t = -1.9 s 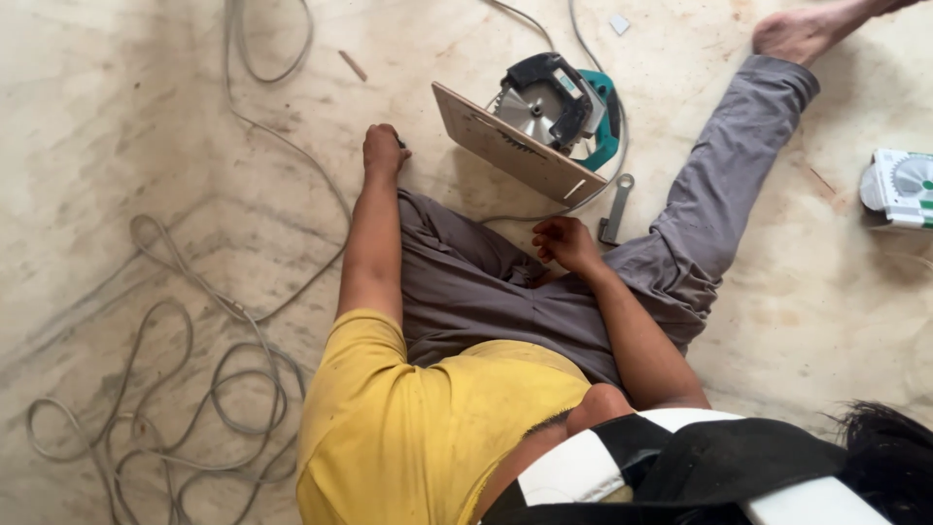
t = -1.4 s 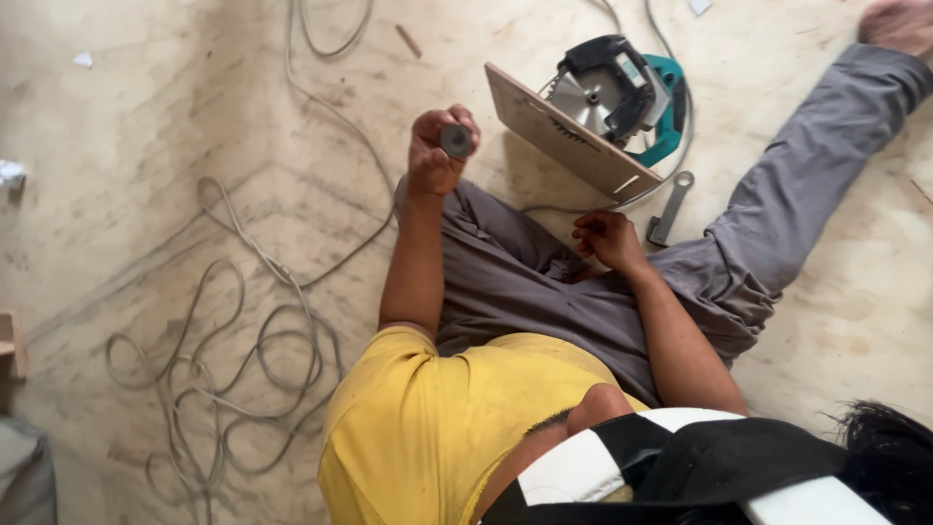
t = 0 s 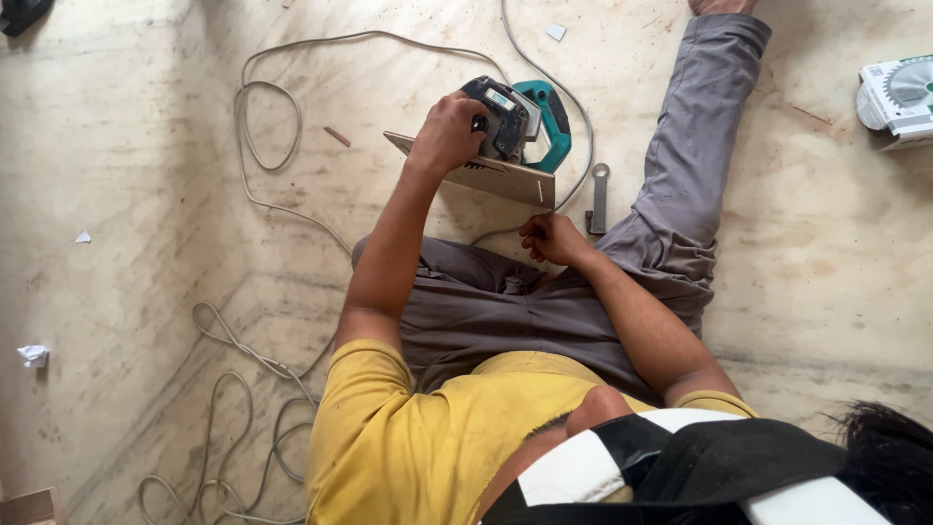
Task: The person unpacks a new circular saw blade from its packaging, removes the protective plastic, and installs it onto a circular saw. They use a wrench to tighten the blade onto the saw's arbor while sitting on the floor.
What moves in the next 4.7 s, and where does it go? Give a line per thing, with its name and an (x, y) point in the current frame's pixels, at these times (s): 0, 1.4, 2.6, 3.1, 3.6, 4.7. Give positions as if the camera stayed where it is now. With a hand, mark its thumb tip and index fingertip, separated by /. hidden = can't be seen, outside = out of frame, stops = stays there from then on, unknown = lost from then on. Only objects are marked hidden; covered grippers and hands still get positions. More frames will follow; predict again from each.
teal and black circular saw with wooden base plate: (503, 139) (497, 112) (486, 144) (490, 144) (492, 138) (495, 138)
round dark blade flange washer: (478, 125) (496, 102) (528, 116) (529, 116) (528, 110) (536, 108)
left hand: (481, 136)/(484, 114) (403, 145)/(423, 154) (414, 147)/(440, 159) (419, 147)/(446, 159) stops
right hand: (527, 239)/(523, 234) (545, 227)/(536, 211) (486, 119)/(474, 108) (484, 117)/(476, 102) (489, 110)/(469, 94) (495, 115)/(480, 95)

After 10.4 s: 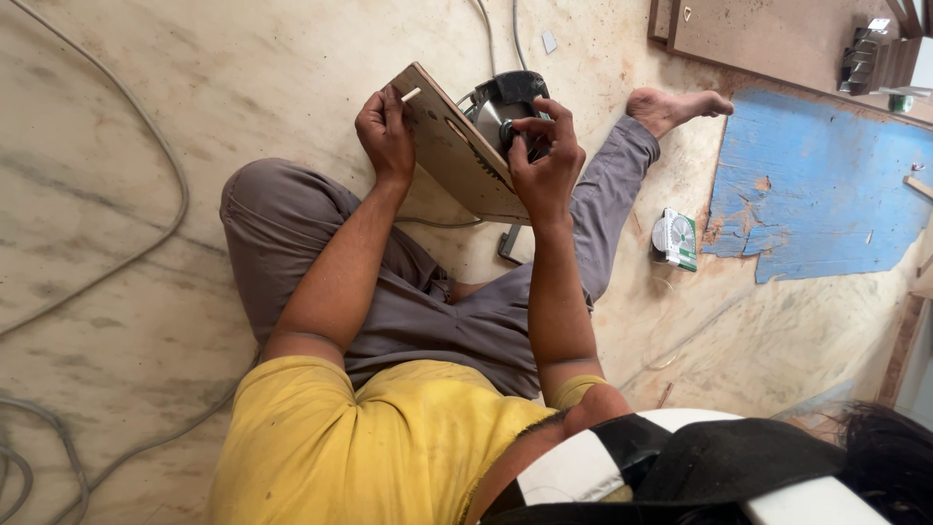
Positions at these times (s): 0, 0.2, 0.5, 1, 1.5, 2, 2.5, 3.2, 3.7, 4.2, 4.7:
teal and black circular saw with wooden base plate: (478, 139) (477, 139) (476, 139) (475, 142) (486, 121) (460, 122) (432, 99) stops
flat metal ring wrench: (510, 239) (510, 239) (510, 239) (510, 239) (510, 239) (510, 239) (468, 183) (476, 179) (436, 200) (457, 191) (447, 189)
dark L-shaped socket wrench: (501, 246) (501, 246) (501, 246) (501, 246) (501, 246) (501, 246) (494, 236) (483, 221) (467, 231) (488, 228) (506, 219)
left hand: (387, 85)/(403, 116) (387, 86)/(403, 117) (387, 86)/(403, 115) (402, 98)/(420, 134) (476, 149)/(472, 156) (362, 65)/(354, 79) (379, 172)/(362, 153) (458, 217)/(443, 220) (443, 206)/(436, 213) (455, 232)/(442, 216) (432, 203)/(421, 176)
right hand: (520, 132)/(541, 100) (520, 129)/(545, 101) (521, 131)/(542, 103) (517, 130)/(537, 111) (533, 130)/(538, 125) (536, 215)/(528, 219) (463, 199)/(478, 188) (466, 190)/(481, 180) (442, 233)/(431, 222) (470, 227)/(447, 203) (473, 217)/(460, 192)

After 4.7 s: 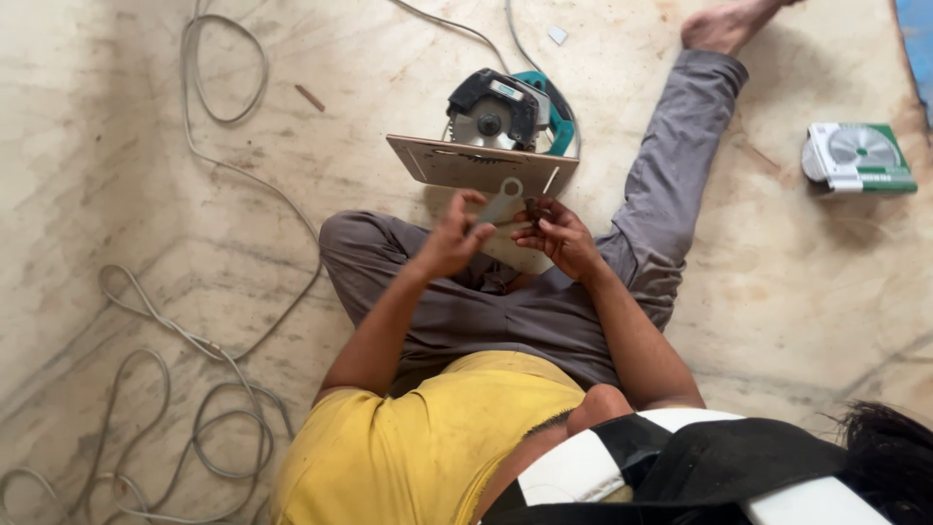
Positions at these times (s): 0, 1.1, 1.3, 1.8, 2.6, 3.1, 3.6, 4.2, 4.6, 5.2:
teal and black circular saw with wooden base plate: (496, 131) (529, 144) (530, 146) (528, 147) (526, 147) (520, 139) stops
flat metal ring wrench: (497, 206) (487, 140) (488, 141) (483, 141) (480, 140) (481, 138) (482, 134) (481, 130) stops
dark L-shaped socket wrench: (534, 216) (491, 235) (482, 231) (488, 231) (496, 233) (510, 233) (480, 135) (499, 128) (479, 120) (472, 128)
left hand: (489, 223)/(478, 203) (475, 138)/(468, 134) (479, 140)/(471, 133) (477, 140)/(472, 133) (477, 139)/(471, 129) (477, 136)/(470, 128) (479, 127)/(469, 123) (476, 128)/(463, 113) (478, 124)/(463, 113) (479, 127)/(462, 102)
right hand: (538, 222)/(526, 203) (510, 204)/(501, 207) (513, 187)/(505, 191) (519, 190)/(515, 193) (528, 195)/(525, 196) (536, 196)/(539, 211) (502, 152)/(512, 124) (513, 153)/(529, 125) (515, 115)/(517, 103) (516, 115)/(511, 114)

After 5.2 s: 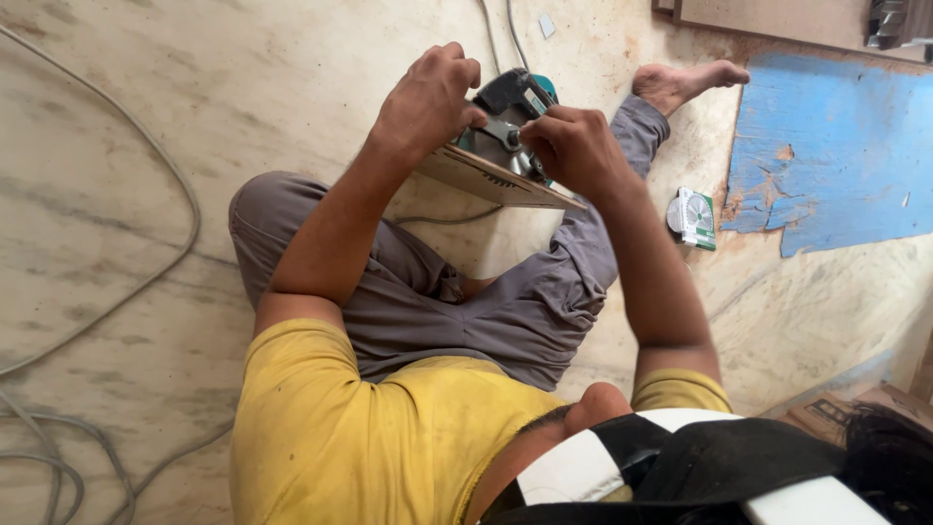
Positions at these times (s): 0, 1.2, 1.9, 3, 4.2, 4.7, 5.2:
teal and black circular saw with wooden base plate: (499, 140) (519, 115) (508, 111) (501, 125) (505, 140) (528, 155) (519, 148)
flat metal ring wrench: (494, 128) (432, 137) (438, 158) (431, 164) stops
dark L-shaped socket wrench: (522, 139) (547, 143) (569, 100) (556, 117) (563, 122) (558, 130) (551, 126)
left hand: (483, 123)/(469, 88) (510, 132)/(513, 130) (512, 141)/(526, 112) (504, 161)/(508, 133) (498, 165)/(514, 131) (510, 166)/(526, 128) (508, 162)/(520, 124)
right hand: (533, 127)/(529, 125) (581, 157)/(554, 132) (550, 98)/(557, 103) (521, 119)/(544, 119) (523, 114)/(548, 122) (528, 125)/(545, 129) (523, 120)/(538, 119)

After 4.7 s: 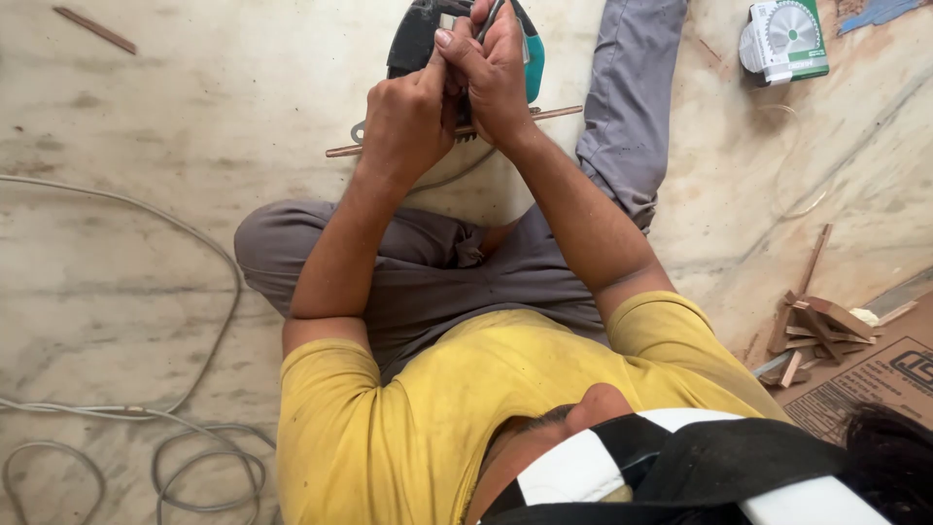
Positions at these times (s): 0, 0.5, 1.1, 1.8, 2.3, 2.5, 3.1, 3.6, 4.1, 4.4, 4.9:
teal and black circular saw with wooden base plate: (461, 70) (446, 64) (438, 44) (478, 34) (461, 86) (461, 86) (456, 63) (524, 53) (568, 56) (569, 44) (615, 84)
flat metal ring wrench: (360, 131) (357, 126) (356, 119) (438, 47) (409, 45) (319, 104) (343, 71) outside (407, 14) (429, 32) (504, 98)
dark L-shaped socket wrench: (488, 19) (480, 15) outside outside (541, 39) hidden hidden hidden hidden hidden hidden
left hand: (446, 90)/(444, 34) (443, 84)/(438, 30) (443, 97)/(428, 35) (403, 49)/(395, 64) (412, 38)/(397, 64) (317, 128)/(342, 141) (386, 84)/(338, 57) outside (445, 25)/(449, 52) (451, 60)/(456, 45) (516, 135)/(492, 115)
right hand: (444, 31)/(473, 23) (437, 24)/(462, 11) (433, 11)/outside outside outside/(590, 4) (636, 33)/(641, 60) (529, 137)/(514, 113) (477, 147)/(481, 146) (498, 170)/(517, 132) (541, 205)/(564, 163) (543, 191)/(576, 145)

